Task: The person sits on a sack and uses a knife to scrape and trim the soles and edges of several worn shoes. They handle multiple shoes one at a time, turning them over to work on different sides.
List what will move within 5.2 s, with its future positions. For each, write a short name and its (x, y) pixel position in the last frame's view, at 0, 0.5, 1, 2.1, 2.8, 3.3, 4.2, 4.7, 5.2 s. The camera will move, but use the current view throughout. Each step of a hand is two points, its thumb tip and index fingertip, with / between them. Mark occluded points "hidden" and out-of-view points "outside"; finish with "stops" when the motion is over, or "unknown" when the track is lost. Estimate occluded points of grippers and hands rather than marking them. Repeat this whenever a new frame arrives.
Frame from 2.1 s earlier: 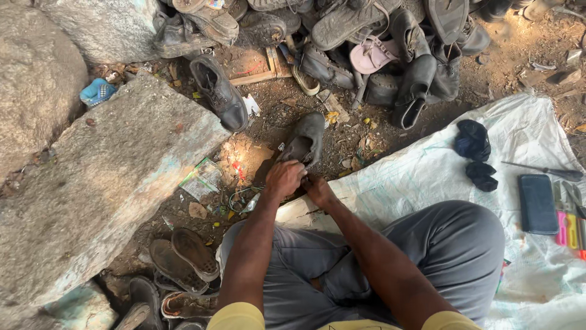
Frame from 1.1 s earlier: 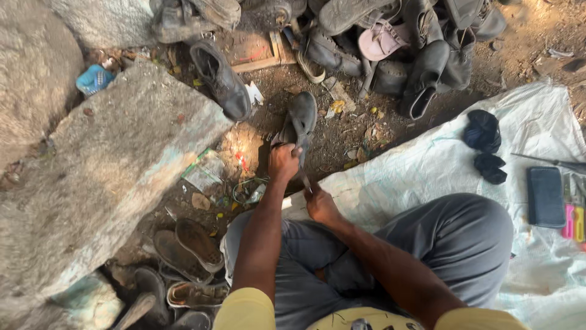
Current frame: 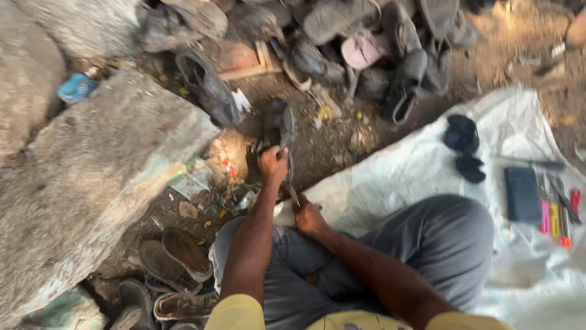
knife: (295, 196) (306, 176) (307, 180) (299, 187) (303, 190) (336, 163) (306, 159) (306, 168) (300, 180)
worn dark buckle shoe: (277, 131) (283, 134) (279, 128) (264, 133) (257, 152) (251, 177) stops
curved strip of shoe leather: hidden (318, 152) (316, 141) (298, 133) (313, 129) (295, 120) (293, 121) (294, 119) (287, 117)
left hand: (288, 148)/(283, 151) (306, 170)/(302, 166) (304, 154)/(298, 151) (288, 151)/(292, 146) (302, 163)/(299, 161) (297, 152)/(295, 149) (298, 152)/(295, 149) (299, 150)/(294, 151) (293, 145)/(288, 144)
right hand: (295, 205)/(295, 199) (305, 183)/(303, 179) (307, 186)/(308, 186) (298, 199)/(298, 195) (302, 198)/(306, 194) (329, 163)/(328, 167) (307, 159)/(307, 162) (306, 170)/(308, 173) (301, 187)/(305, 187)

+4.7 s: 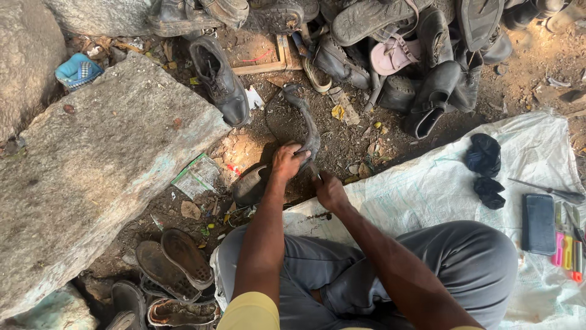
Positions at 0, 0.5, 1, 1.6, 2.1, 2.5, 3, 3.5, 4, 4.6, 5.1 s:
knife: (315, 173) (307, 185) (302, 189) (298, 188) (304, 187) (305, 171) (302, 174) (302, 186) (307, 189) (304, 188) (302, 203)
worn dark buckle shoe: (259, 182) (260, 180) (262, 180) (261, 179) (277, 170) (280, 155) (281, 160) (279, 156) (283, 150) (287, 157) (288, 156)
curved strip of shoe leather: (308, 120) (299, 118) (292, 114) (294, 121) (331, 157) (331, 133) (311, 125) (302, 125) (325, 132) (330, 113) (317, 114)
left hand: (309, 153)/(304, 153) (304, 148)/(299, 147) (299, 142)/(296, 145) (298, 143)/(288, 139) (293, 178)/(279, 160) (296, 164)/(288, 165) (290, 158)/(282, 163) (287, 156)/(281, 161) (298, 168)/(292, 159) (302, 155)/(296, 142) (301, 149)/(294, 139)
right hand: (315, 176)/(316, 178) (309, 193)/(312, 192) (302, 198)/(306, 199) (299, 198)/(302, 195) (303, 195)/(302, 186) (304, 176)/(306, 175) (303, 182)/(306, 179) (303, 192)/(307, 190) (305, 196)/(310, 190) (304, 196)/(306, 189) (304, 214)/(308, 215)

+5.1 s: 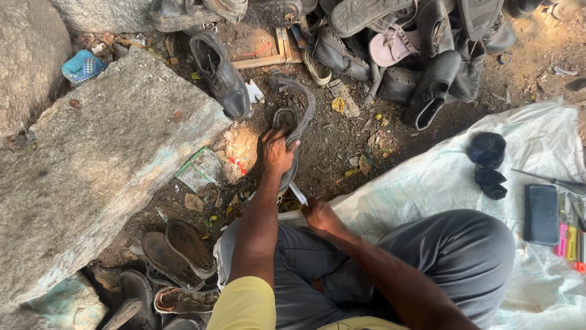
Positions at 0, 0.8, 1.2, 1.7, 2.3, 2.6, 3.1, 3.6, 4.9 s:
knife: (299, 195) (302, 193) (304, 192) (314, 189) (324, 186) (329, 182) (336, 169) (316, 161) (304, 188)
worn dark buckle shoe: (285, 148) (288, 145) (287, 138) (294, 143) (288, 145) (285, 144) (274, 164) (276, 172) (272, 176)
curved strip of shoe leather: (309, 104) (288, 97) (276, 94) (323, 95) (350, 115) (350, 115) (350, 115) (296, 120) (270, 116)
left hand: (297, 141)/(291, 131) (292, 124)/(289, 128) (287, 120)/(286, 122) (303, 146)/(305, 122) (308, 176)/(311, 152) (302, 189)/(326, 159) (319, 176)/(313, 140) (302, 147)/(295, 138) (290, 136)/(284, 133)
right hand: (301, 206)/(306, 207) (302, 205)/(305, 203) (294, 206)/(300, 200) (311, 199)/(317, 200) (330, 194)/(332, 191) (340, 191)/(340, 184) (344, 178)/(343, 174) (320, 170)/(321, 164) (306, 200)/(306, 200)

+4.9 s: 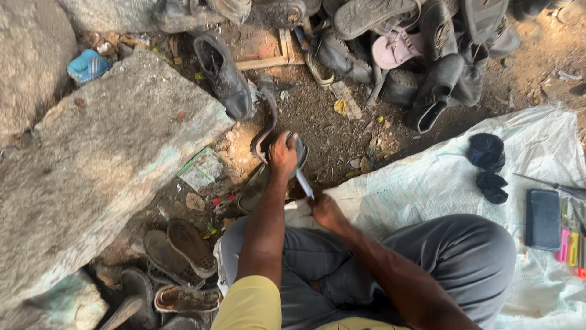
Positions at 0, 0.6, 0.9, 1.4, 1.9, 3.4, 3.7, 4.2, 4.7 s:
knife: (306, 186) (301, 186) (298, 201) (301, 175) (309, 193) (333, 168) (334, 164) (336, 155) (344, 155)
worn dark buckle shoe: (275, 174) (281, 168) (284, 166) (291, 164) (295, 198) stops
curved strip of shoe leather: (271, 115) (269, 107) (271, 107) (268, 106) (265, 115) (311, 137) (311, 137) (311, 137) (301, 141)
gray-brown insole: hidden hidden hidden hidden (286, 194) (298, 192) (282, 153) (290, 153) (300, 127)
left hand: (293, 135)/(288, 131) (285, 128)/(282, 129) (283, 126)/(280, 128) (278, 125)/(276, 125) (280, 122)/(275, 121) (291, 192)/(293, 175) (274, 144)/(269, 143) (280, 151)/(273, 144) (291, 149)/(285, 149)
right hand: (308, 198)/(308, 198) (300, 202)/(303, 201) (301, 211)/(308, 214) (300, 189)/(305, 187) (312, 206)/(313, 200) (339, 189)/(342, 170) (339, 183)/(343, 164) (337, 177)/(344, 158) (338, 172)/(345, 156)

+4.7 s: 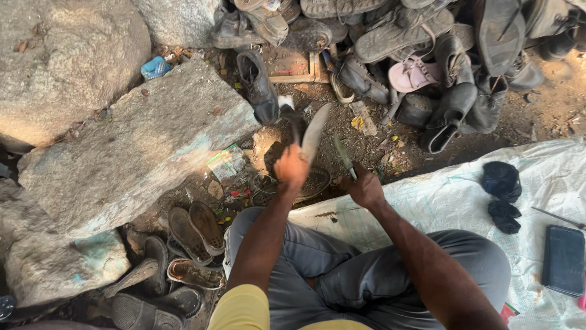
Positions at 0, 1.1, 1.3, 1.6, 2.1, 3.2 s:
knife: (347, 160) (383, 158) (390, 158) (351, 175) (337, 176) (364, 144)
worn dark buckle shoe: (298, 185) (290, 165) (266, 153) (164, 180) (131, 276) (136, 264)
green and white plastic wrapper: (226, 162) (226, 162) (226, 162) (226, 162) (226, 162) (232, 149)
left hand: (302, 153)/(298, 152) (306, 184)/(295, 148) (279, 160)/(250, 132) (187, 185)/(148, 177) (163, 232)/(131, 226) (271, 142)/(247, 138)
right hand: (338, 174)/(348, 162) (504, 186)/(517, 184) (383, 185)/(395, 169) (346, 195)/(353, 167) (338, 200)/(342, 170) (360, 170)/(374, 142)

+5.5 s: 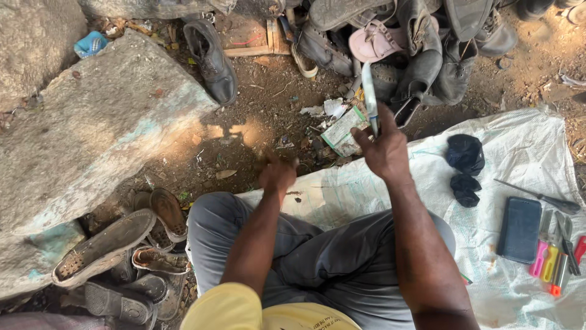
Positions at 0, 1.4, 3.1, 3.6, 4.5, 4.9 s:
knife: (370, 99) hidden hidden (325, 95) (341, 120) (317, 123)
green and white plastic wrapper: (346, 131) (355, 106) hidden outside stops
left hand: (302, 158)/(270, 152) (340, 140)/(339, 90) (297, 139)/(290, 133) (308, 139)/(291, 117) (298, 137)/(296, 115) (305, 138)/(308, 120)
right hand: (353, 132)/(379, 104) (356, 136)/(363, 130) unknown

